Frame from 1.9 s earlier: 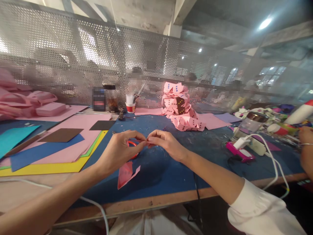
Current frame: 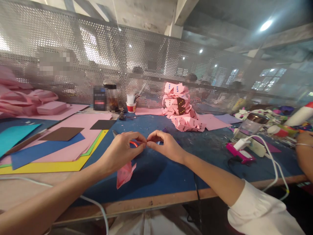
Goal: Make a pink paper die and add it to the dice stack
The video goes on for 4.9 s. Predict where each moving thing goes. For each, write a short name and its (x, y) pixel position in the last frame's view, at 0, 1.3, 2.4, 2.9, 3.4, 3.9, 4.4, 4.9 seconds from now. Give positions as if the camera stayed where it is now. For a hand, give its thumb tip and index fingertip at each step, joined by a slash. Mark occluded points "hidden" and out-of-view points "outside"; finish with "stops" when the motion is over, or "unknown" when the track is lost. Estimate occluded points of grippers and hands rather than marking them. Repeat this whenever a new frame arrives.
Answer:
folded pink paper die with dots: (126, 168) (125, 167) (126, 168) (125, 167) (126, 166) (125, 166) (123, 163) (119, 164)
left hand: (143, 144)/(146, 146) (145, 142)/(146, 143) (146, 141)/(147, 142) (145, 140)/(147, 142) (143, 139)/(147, 136) (141, 137)/(145, 137) (141, 131)/(141, 130) (138, 130)/(139, 128)
right hand: (146, 144)/(147, 142) (149, 143)/(149, 144) (150, 143)/(149, 144) (151, 143)/(150, 144) (152, 142)/(150, 141) (152, 140)/(149, 140) (149, 146)/(147, 144) (139, 174)/(132, 167)

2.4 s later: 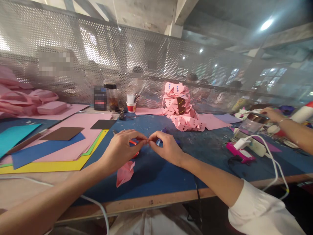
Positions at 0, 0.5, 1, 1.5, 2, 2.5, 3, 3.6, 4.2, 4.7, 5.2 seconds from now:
folded pink paper die with dots: (126, 167) (125, 167) (126, 166) (126, 166) (123, 163) (119, 163) (129, 162) (145, 145) (128, 159) (132, 156) (140, 138)
left hand: (146, 141)/(147, 142) (145, 140)/(148, 142) (143, 139)/(147, 136) (141, 137)/(145, 137) (141, 131)/(141, 130) (138, 130)/(139, 128) (140, 130)/(140, 129) (142, 131)/(141, 130) (139, 133)/(137, 129) (140, 133)/(137, 129) (136, 126)/(139, 128)
right hand: (150, 143)/(149, 143) (151, 143)/(150, 143) (152, 141)/(150, 140) (152, 140)/(149, 139) (149, 146)/(147, 144) (139, 173)/(133, 167) (143, 157)/(140, 157) (158, 128)/(156, 133) (155, 136)/(151, 132) (144, 159)/(138, 159) (158, 134)/(154, 135)

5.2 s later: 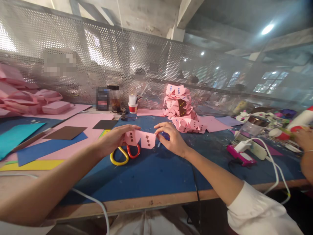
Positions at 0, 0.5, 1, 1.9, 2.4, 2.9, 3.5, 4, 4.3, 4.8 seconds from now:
folded pink paper die with dots: (141, 138) (144, 138) (144, 139) (147, 134) (180, 115) (182, 122) (182, 122) (182, 124) (181, 127) (182, 127)
left hand: (138, 127)/(141, 128) (138, 130)/(139, 131) (139, 130)/(139, 131) (136, 123)/(140, 121) (134, 122)/(139, 123) (135, 123)/(140, 127) stops
right hand: (159, 135)/(156, 136) (161, 132)/(156, 132) (158, 133)/(155, 133) (161, 129)/(160, 131) (192, 112)/(190, 114) (194, 118)/(193, 120) (192, 121)/(191, 122) stops

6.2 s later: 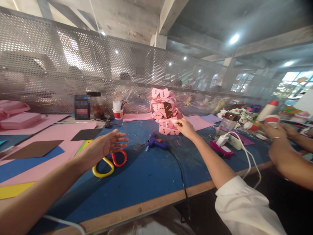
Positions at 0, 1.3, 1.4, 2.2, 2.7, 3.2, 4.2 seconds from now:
folded pink paper die with dots: (169, 130) (170, 126) (170, 125) stops
right hand: (175, 124)/(175, 125) (177, 124)/(176, 125) (178, 122)/(177, 123) (184, 120)/(183, 122) (182, 120)/(181, 121) (180, 121)/(179, 122) (181, 117)/(180, 118)

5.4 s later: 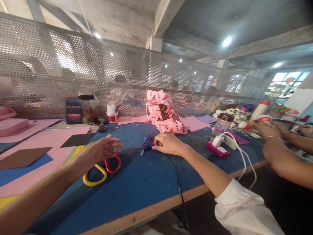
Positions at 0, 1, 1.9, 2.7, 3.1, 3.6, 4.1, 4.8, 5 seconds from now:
blue hot glue gun: (151, 144) (153, 139) (177, 151) (180, 152) stops
large pink paper sheet: (40, 155) (40, 155) (40, 155) (40, 155) (40, 155) (36, 164) (36, 152) (7, 148) outside
left hand: (112, 136)/(119, 141) (112, 136)/(119, 140) (113, 136)/(119, 140) (117, 142)/(119, 142) (52, 169)/(54, 157) (28, 176)/(36, 169) (9, 163)/(16, 154) outside outside
right hand: (154, 148)/(157, 145) (157, 144)/(159, 141) (182, 156)/(183, 152) (128, 160)/(130, 159) (129, 159)/(128, 161) (128, 161)/(128, 163) stops

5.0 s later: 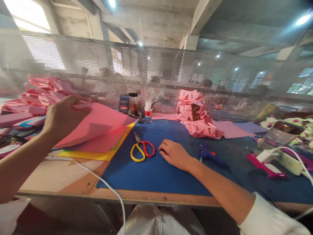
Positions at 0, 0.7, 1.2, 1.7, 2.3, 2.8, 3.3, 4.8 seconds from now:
large pink paper sheet: (90, 122) (123, 125) (150, 128) (145, 148) (140, 153) (140, 153) (139, 154) (149, 127)
black paper square: (126, 126) (126, 126) (126, 126) (126, 126) (131, 129) (125, 129) (118, 127) (115, 128)
right hand: (161, 151)/(161, 151) (162, 151)/(161, 151) (170, 139)/(169, 127) (152, 169)/(151, 166) (154, 170)/(155, 172) (154, 170)/(155, 171) (153, 170)/(156, 171) (176, 131)/(176, 134)

